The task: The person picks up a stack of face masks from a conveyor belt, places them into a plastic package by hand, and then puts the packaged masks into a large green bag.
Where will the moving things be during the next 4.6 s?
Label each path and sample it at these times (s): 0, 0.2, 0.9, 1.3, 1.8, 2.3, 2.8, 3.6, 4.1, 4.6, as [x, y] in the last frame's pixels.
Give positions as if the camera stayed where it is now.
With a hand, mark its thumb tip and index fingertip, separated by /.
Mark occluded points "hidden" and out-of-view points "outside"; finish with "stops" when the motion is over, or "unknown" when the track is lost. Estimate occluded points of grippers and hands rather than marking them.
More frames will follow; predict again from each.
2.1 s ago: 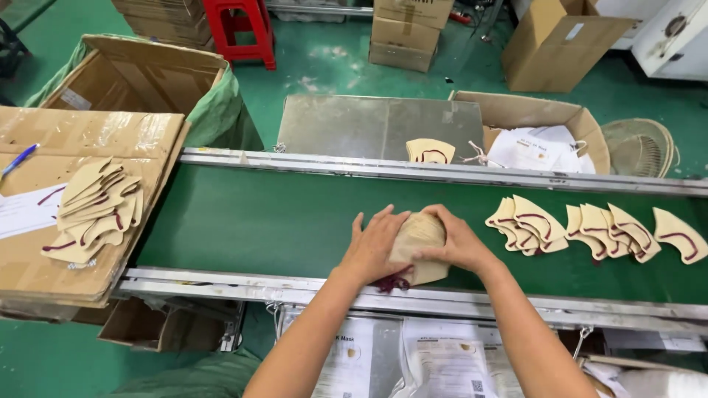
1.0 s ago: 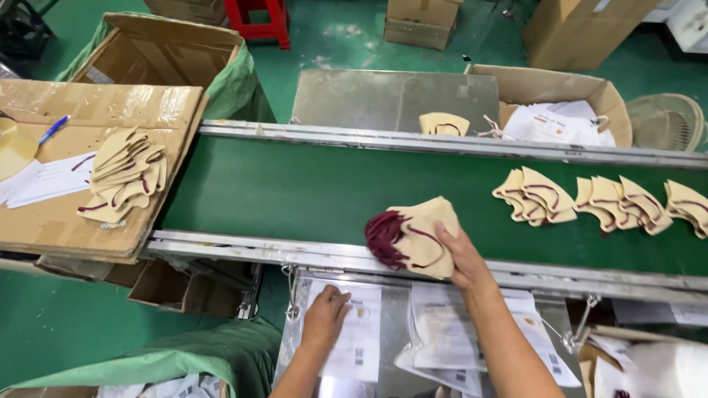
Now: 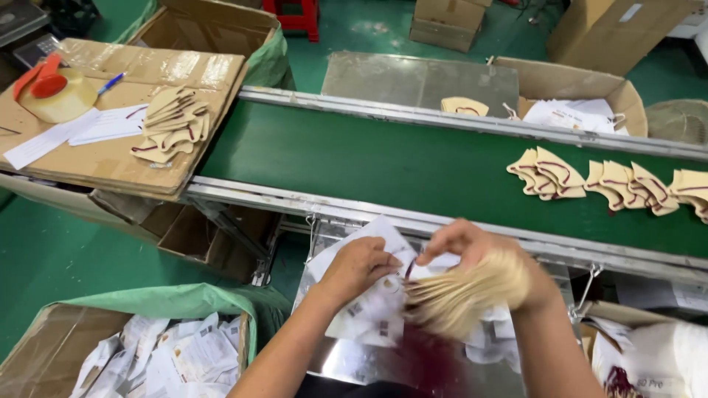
stack of beige face masks: [465, 296] [427, 247] [408, 236] [432, 251] [443, 265] hidden hidden hidden hidden hidden
white printed plastic mask pouch: [361, 283] [366, 291] [402, 286] [415, 292] [431, 286] [426, 291] [415, 310] [481, 278] [297, 284] hidden
bunch of filled white mask pouches: [492, 332] [492, 332] [492, 332] [492, 332] [492, 332] [492, 332] [492, 332] [500, 313] [369, 246] outside
left hand: [392, 268]/[393, 260] [400, 280]/[407, 270] [412, 264]/[380, 222] [425, 276]/[407, 251] [430, 284]/[417, 264] [417, 265]/[413, 259] [410, 268]/[407, 267] [469, 287]/[438, 266] [289, 310]/[262, 272] outside
right hand: [449, 259]/[435, 230] [434, 242]/[417, 217] [426, 262]/[413, 240] [454, 284]/[439, 267] [442, 290]/[436, 281] [437, 269]/[435, 268] [434, 310]/[429, 306] [544, 315]/[541, 298] [399, 263]/[391, 234] [269, 345]/[256, 324]

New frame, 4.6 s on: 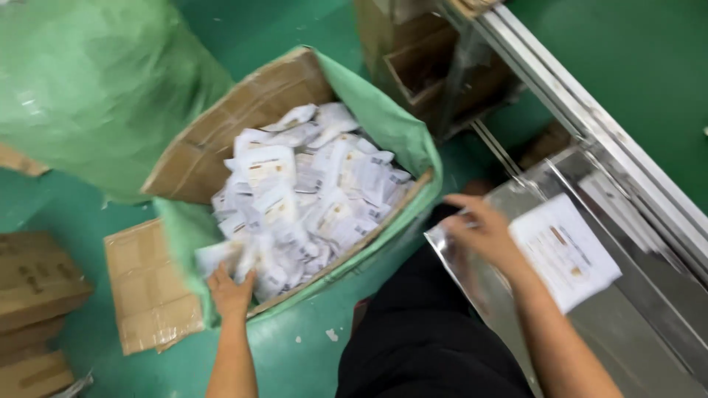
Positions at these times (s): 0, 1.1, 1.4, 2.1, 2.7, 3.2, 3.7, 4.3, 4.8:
left hand: [256, 280]/[220, 265] [659, 129]/[650, 110] [620, 103]/[618, 75] outside outside outside outside outside outside
right hand: [443, 231]/[442, 206] outside [688, 178]/outside outside outside outside outside outside outside

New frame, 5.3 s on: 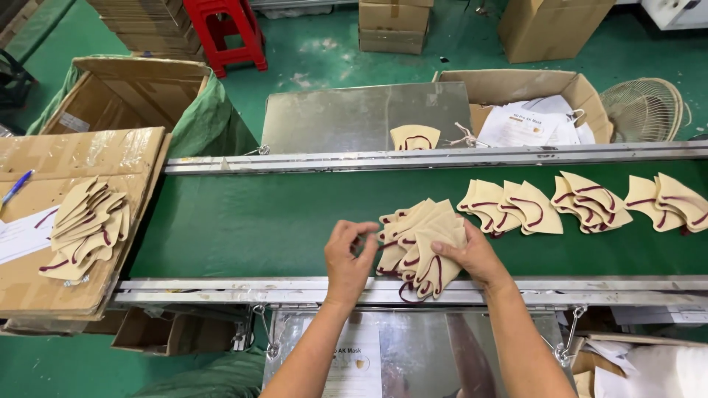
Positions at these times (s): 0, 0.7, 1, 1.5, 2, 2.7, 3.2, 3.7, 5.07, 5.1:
stack of beige face masks: [423, 245] [418, 241] [415, 234] [396, 245] [368, 246] [368, 261] [356, 256] [356, 232] [422, 358] [421, 359]
left hand: [375, 237]/[374, 229] [411, 218]/[406, 202] [416, 237]/[385, 176] [389, 270]/[384, 208] [369, 282]/[347, 210] [360, 280]/[355, 221] [355, 268]/[335, 218] [363, 258]/[349, 217] [417, 382]/[415, 331] [417, 381]/[415, 330]
right hand: [433, 244]/[437, 218] [426, 232]/[425, 215] [416, 243]/[417, 215] [383, 263]/[396, 205] [358, 256]/[371, 206] [355, 269]/[366, 218] [364, 253]/[384, 214] [346, 257]/[354, 207] [417, 372]/[428, 343] [417, 377]/[426, 341]

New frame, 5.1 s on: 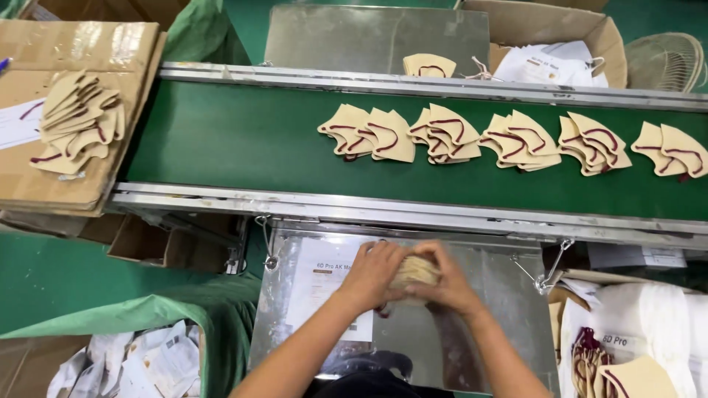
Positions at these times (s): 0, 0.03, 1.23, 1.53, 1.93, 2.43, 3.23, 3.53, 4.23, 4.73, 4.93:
stack of beige face masks: [413, 274] [411, 276] [415, 252] [417, 237] [435, 234] [473, 206] [411, 216] [412, 231] hidden hidden hidden
white printed plastic mask pouch: [330, 285] [330, 285] [384, 294] [400, 276] [398, 266] [377, 251] [390, 277] [395, 272] [409, 270] [384, 283] [373, 288]
left hand: [405, 295]/[409, 250] [405, 295]/[409, 250] [386, 284]/[393, 272] [397, 281]/[392, 272] [390, 262]/[390, 249] [393, 259]/[390, 252] [406, 244]/[390, 201] [405, 258]/[385, 222] [411, 265]/[401, 248] [383, 250]/[378, 246] [378, 253]/[376, 250]
right hand: [406, 286]/[420, 261] [406, 291]/[418, 261] [403, 276]/[404, 237] [415, 260]/[414, 231] [442, 240]/[433, 213] [467, 210]/[463, 170] [424, 247]/[404, 216] [437, 250]/[419, 234] [422, 269]/[409, 261] [384, 260]/[385, 250] [402, 287]/[399, 279]

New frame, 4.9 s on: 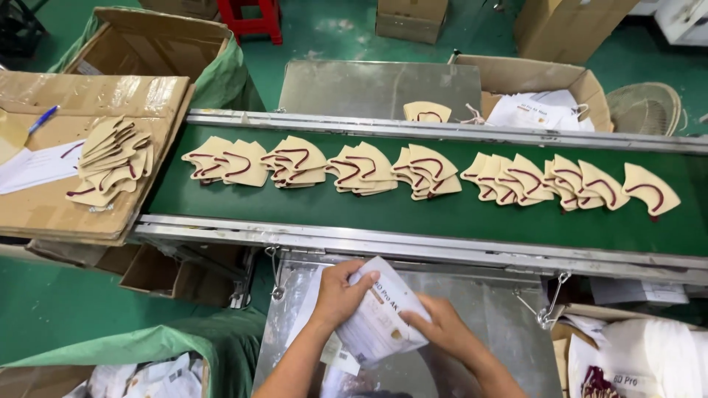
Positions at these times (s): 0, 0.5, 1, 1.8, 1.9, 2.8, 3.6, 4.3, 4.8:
stack of beige face masks: [226, 161] [226, 161] [237, 169] [357, 169] [362, 172] [342, 188] [339, 187] [398, 242] [407, 270]
white printed plastic mask pouch: [376, 314] [469, 322] stops
white printed plastic mask pouch: [319, 321] [319, 321] [319, 321] [319, 321] [319, 321] [319, 321] [319, 321] [338, 323] [409, 329]
left hand: [380, 278]/[379, 275] [392, 270]/[386, 258] [239, 153]/[194, 148] [346, 183]/[339, 147] [362, 193]/[352, 146] [277, 177]/[260, 163] [345, 212]/[336, 158] [339, 301]/[341, 298] [389, 304]/[388, 289]
right hand: [404, 312]/[401, 304] [406, 189]/[420, 163] [350, 162]/[355, 150] [364, 183]/[384, 121] [361, 187]/[378, 129] [354, 169]/[347, 160] [334, 210]/[345, 161] [409, 238]/[410, 216] [406, 289]/[405, 259]

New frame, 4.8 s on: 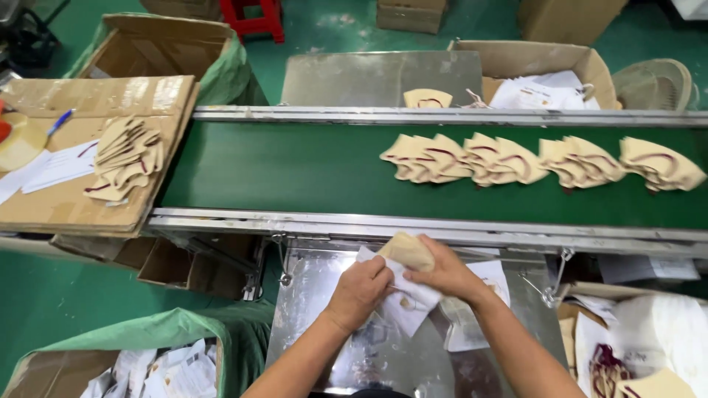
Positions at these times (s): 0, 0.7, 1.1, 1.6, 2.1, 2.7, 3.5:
stack of beige face masks: [406, 253] [432, 263] [432, 254] [430, 261] [413, 253] [427, 274] hidden
white printed plastic mask pouch: [400, 296] [392, 308] [395, 279] [398, 286] [392, 289] [403, 296] [382, 317]
left hand: [390, 286]/[388, 272] [398, 290]/[396, 273] [419, 298]/[421, 289] [420, 311]/[424, 303] [411, 282]/[383, 243] [412, 292]/[398, 264] [395, 297]/[392, 291]
right hand: [406, 272]/[404, 243] [440, 265]/[422, 236] [430, 264]/[418, 237] [441, 286]/[420, 261] [426, 280]/[413, 257] [433, 300]/[420, 281] [404, 307]/[410, 299]

